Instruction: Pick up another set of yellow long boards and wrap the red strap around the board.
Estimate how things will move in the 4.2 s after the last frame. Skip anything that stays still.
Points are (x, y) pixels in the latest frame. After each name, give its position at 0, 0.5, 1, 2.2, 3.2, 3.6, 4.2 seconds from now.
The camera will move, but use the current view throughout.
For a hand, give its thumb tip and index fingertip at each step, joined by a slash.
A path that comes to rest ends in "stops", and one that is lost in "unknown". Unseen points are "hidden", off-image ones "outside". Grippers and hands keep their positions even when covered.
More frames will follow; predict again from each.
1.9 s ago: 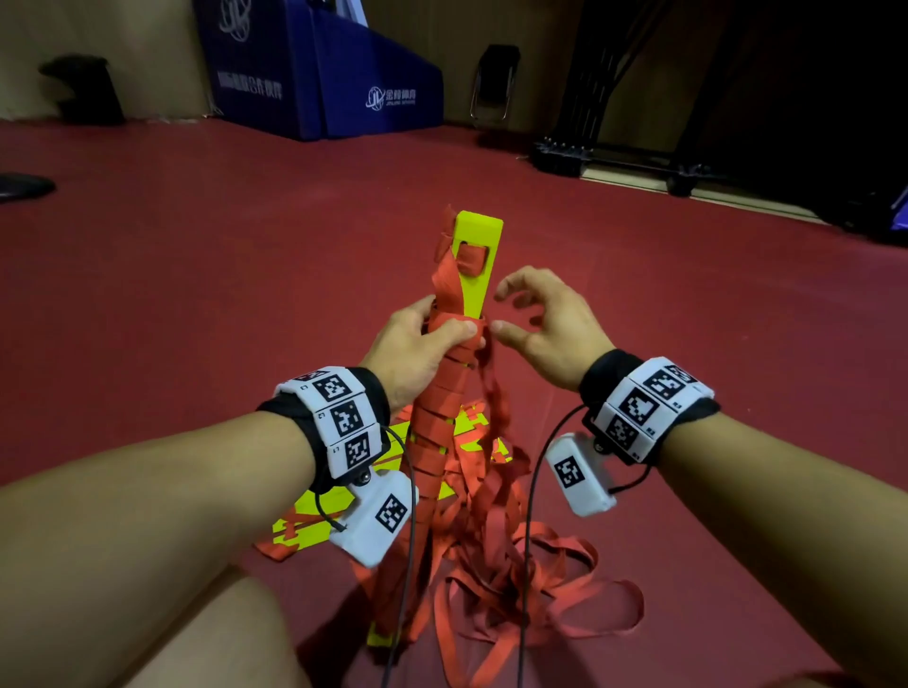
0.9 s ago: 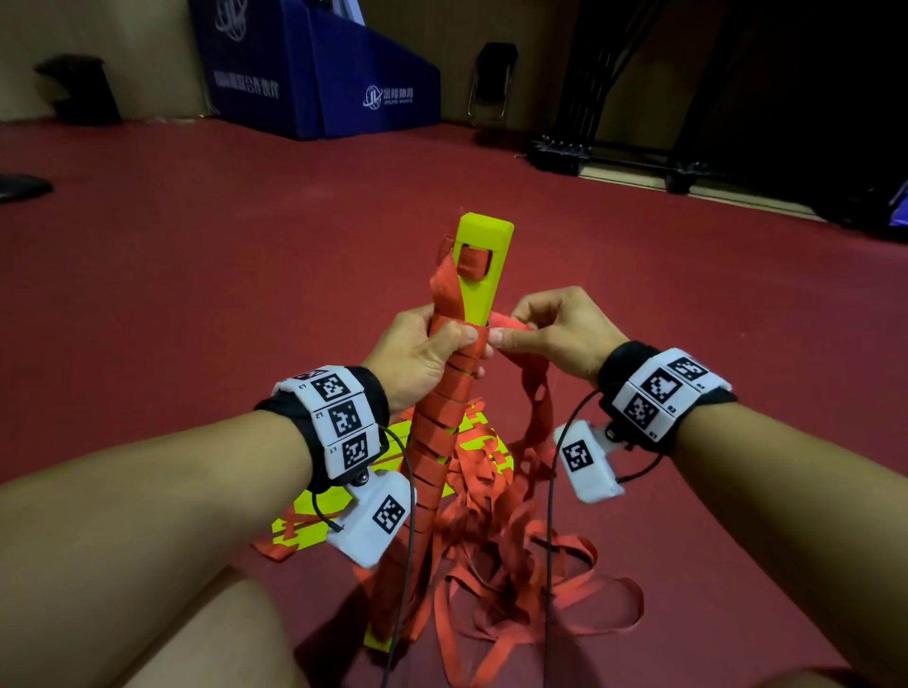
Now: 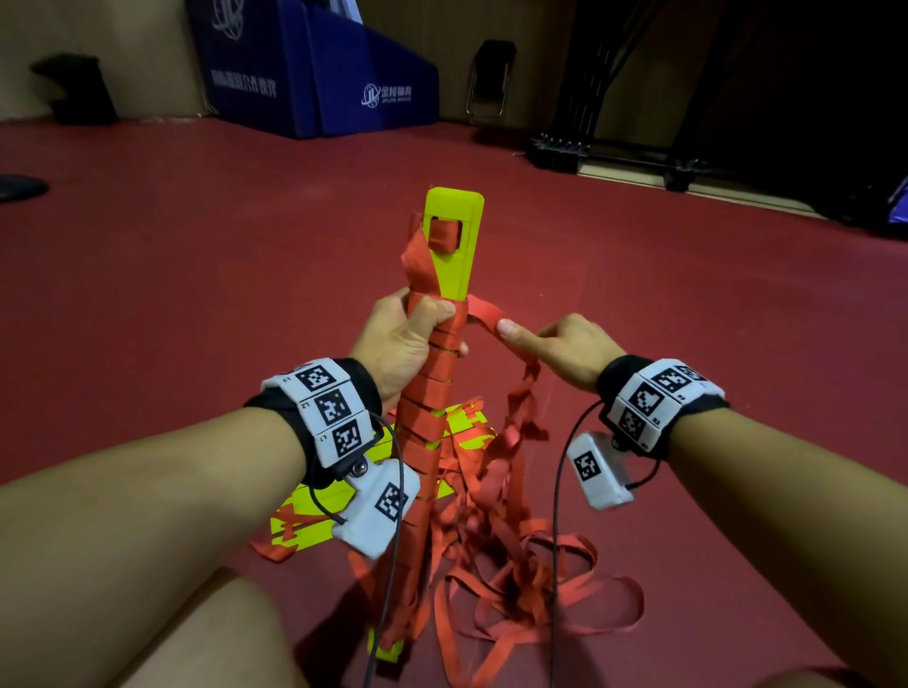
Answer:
bundle of yellow boards wrapped in red strap: (424, 409) (423, 403) (421, 405) (438, 432) (448, 429) (422, 431) (420, 433)
left hand: (454, 300)/(455, 306) (453, 298)/(453, 302) (451, 298)/(451, 300) (477, 355)/(471, 338) (489, 367)/(470, 333) (477, 363)/(473, 334) (470, 366)/(457, 350)
right hand: (496, 320)/(546, 374) (517, 333)/(526, 322) (536, 292)/(531, 319) (463, 328)/(485, 341) (457, 337)/(491, 344) (478, 336)/(477, 317) (473, 326)/(509, 364)

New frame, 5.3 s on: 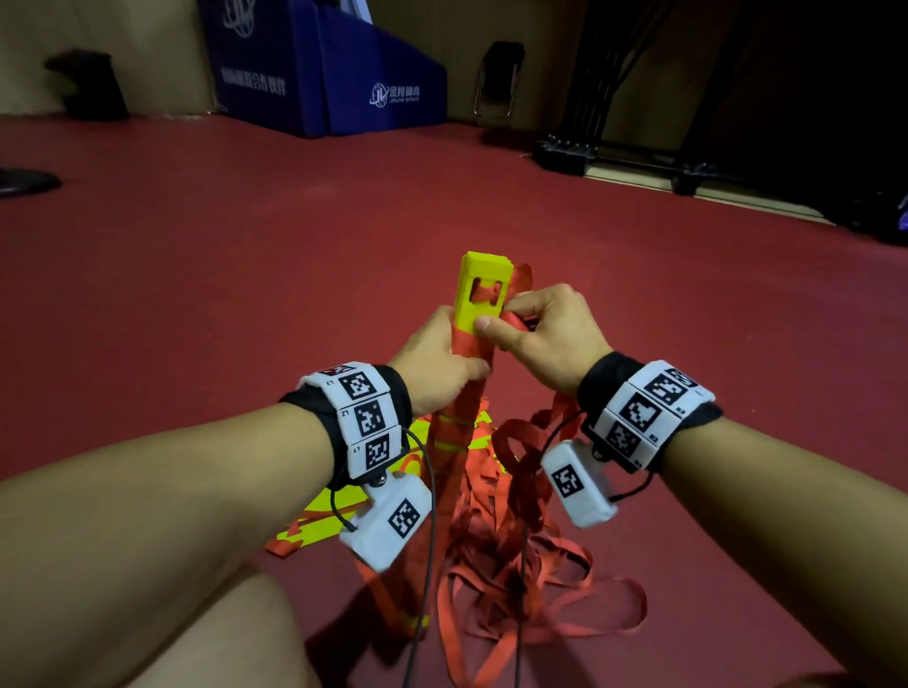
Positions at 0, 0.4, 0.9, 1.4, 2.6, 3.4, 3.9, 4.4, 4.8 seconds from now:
bundle of yellow boards wrapped in red strap: (453, 428) (455, 435) (432, 433) (436, 438) (450, 429) (465, 440) (463, 447) (467, 445) (468, 442)
left hand: (496, 366)/(482, 327) (487, 370)/(470, 359) (479, 360)/(479, 349) (473, 383)/(478, 357) (501, 366)/(493, 331) (487, 380)/(480, 351) (493, 385)/(483, 342) (495, 386)/(490, 356) (493, 386)/(491, 356)
right hand: (476, 320)/(535, 342) (481, 319)/(522, 359) (476, 340)/(493, 360) (488, 338)/(552, 344) (487, 288)/(511, 329) (469, 360)/(486, 358) (497, 350)/(488, 349) (493, 378)/(502, 357) (506, 377)/(506, 353)

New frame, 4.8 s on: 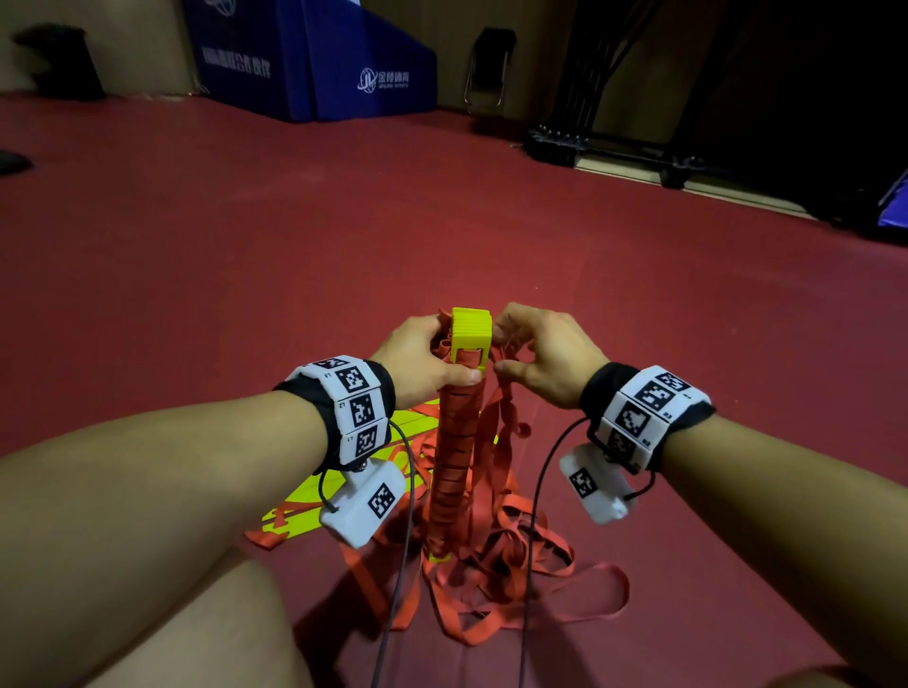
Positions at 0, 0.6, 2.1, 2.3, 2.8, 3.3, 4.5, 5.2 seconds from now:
bundle of yellow boards wrapped in red strap: (457, 433) (459, 435) (397, 410) (403, 413) (398, 417) (400, 434) (409, 439) (409, 442)
long loose red strap: (504, 531) (506, 534) (504, 511) (505, 512) (493, 522) (493, 530) (473, 544) (478, 544)
left hand: (482, 376)/(481, 346) (484, 378)/(480, 351) (407, 295)/(398, 274) (421, 296)/(403, 274) (427, 304)/(413, 283) (441, 326)/(429, 308) (446, 326)/(439, 302) (452, 328)/(437, 309)
right hand: (496, 367)/(495, 342) (515, 371)/(506, 348) (536, 344)/(539, 418) (502, 386)/(535, 404) (530, 362)/(533, 367) (558, 295)/(537, 299) (465, 327)/(456, 293) (468, 348)/(500, 367)

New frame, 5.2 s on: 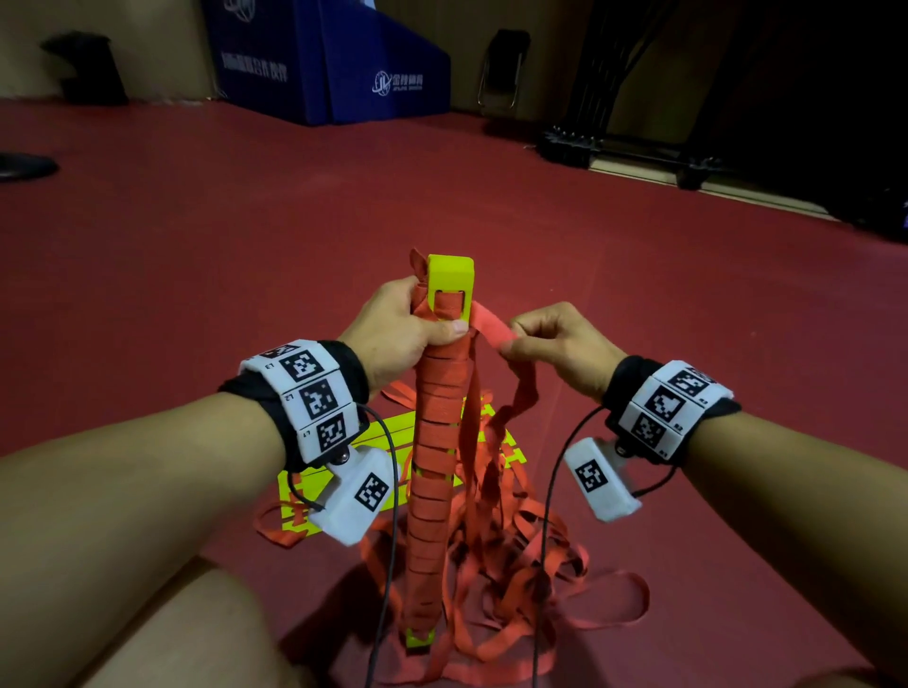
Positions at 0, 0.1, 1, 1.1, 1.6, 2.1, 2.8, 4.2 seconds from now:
bundle of yellow boards wrapped in red strap: (436, 443) (435, 443) (435, 439) (437, 438) (440, 442) (442, 454) (427, 441) (448, 429)
left hand: (479, 330)/(464, 311) (474, 327)/(463, 309) (469, 331)/(457, 310) (474, 333)/(458, 311) (467, 331)/(459, 311) (476, 342)/(468, 319) (491, 305)/(470, 263) (480, 328)/(480, 304)
right hand: (493, 350)/(524, 369) (491, 361)/(510, 367) (505, 355)/(501, 350) (510, 359)/(497, 362) (504, 339)/(507, 342) (489, 330)/(501, 341) (477, 327)/(481, 327) (511, 308)/(511, 331)

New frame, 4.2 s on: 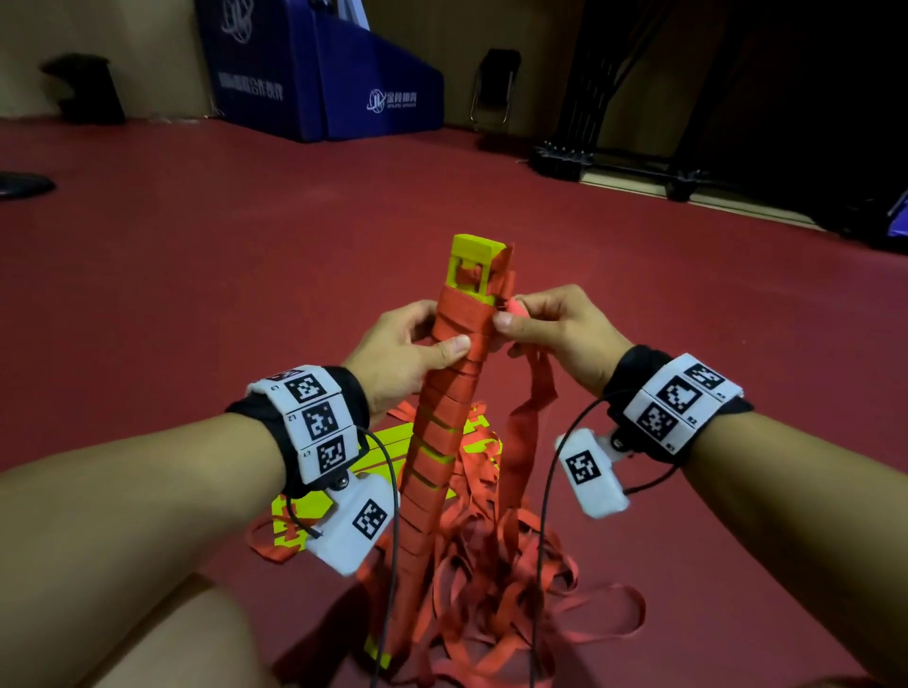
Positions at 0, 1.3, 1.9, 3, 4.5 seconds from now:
bundle of yellow boards wrapped in red strap: (434, 440) (430, 443) (438, 423) (432, 433) (424, 409)
long loose red strap: (499, 556) (505, 561) (500, 560) (493, 575) (496, 561)
left hand: (464, 340)/(465, 317) (461, 330)/(435, 320) (472, 320)/(465, 335) (485, 368)/(470, 349) (462, 333)/(453, 314)
right hand: (493, 321)/(494, 342) (457, 351)/(470, 358) (453, 345)/(470, 344) (486, 358)/(488, 372) (472, 337)/(509, 362)

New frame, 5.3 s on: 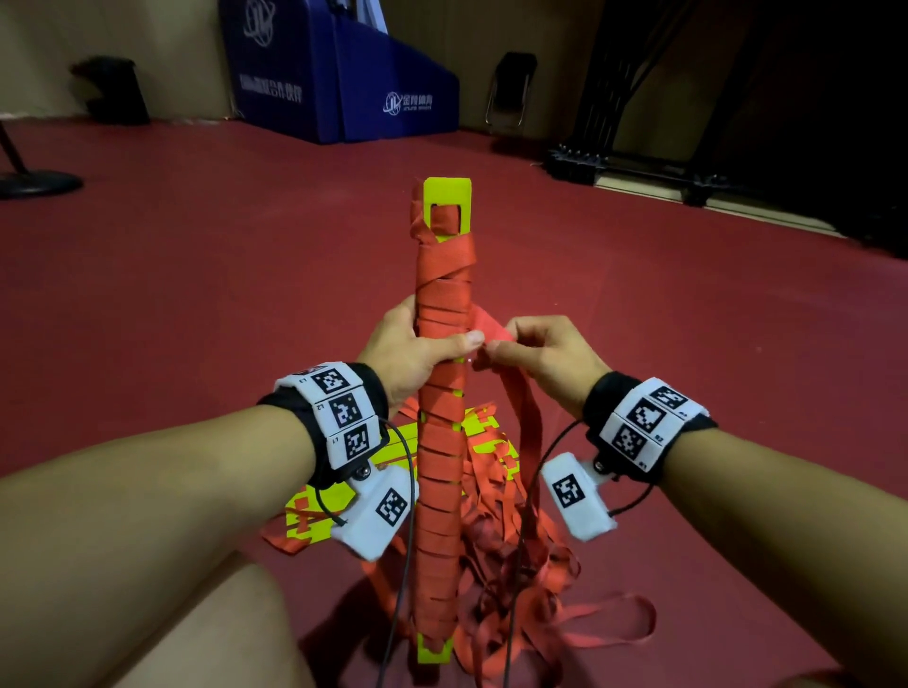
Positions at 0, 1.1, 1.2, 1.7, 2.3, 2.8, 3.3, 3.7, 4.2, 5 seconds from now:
bundle of yellow boards wrapped in red strap: (441, 414) (466, 394) (465, 395) (444, 420) (468, 419) (476, 421) (462, 414) (480, 398) (473, 381) (479, 414)
long loose red strap: (511, 553) (508, 562) (508, 563) (509, 567) (514, 564) (519, 567) (515, 567) (541, 570) (515, 570) (526, 574)
left hand: (487, 339)/(466, 316) (485, 338)/(500, 337) (488, 339)/(495, 332) (502, 338)/(463, 336) (487, 284)/(510, 348) (509, 356)/(509, 362) (531, 356)/(492, 355) (496, 394)/(507, 348) (512, 389)/(489, 331) (533, 353)/(518, 332)
right hand: (488, 348)/(497, 361) (502, 305)/(512, 328) (504, 309)/(512, 330) (492, 324)/(490, 361) (469, 319)/(496, 364) (500, 299)/(520, 357) (487, 318)/(511, 362) (489, 309)/(516, 351) (470, 316)/(509, 362) (521, 296)/(527, 350)

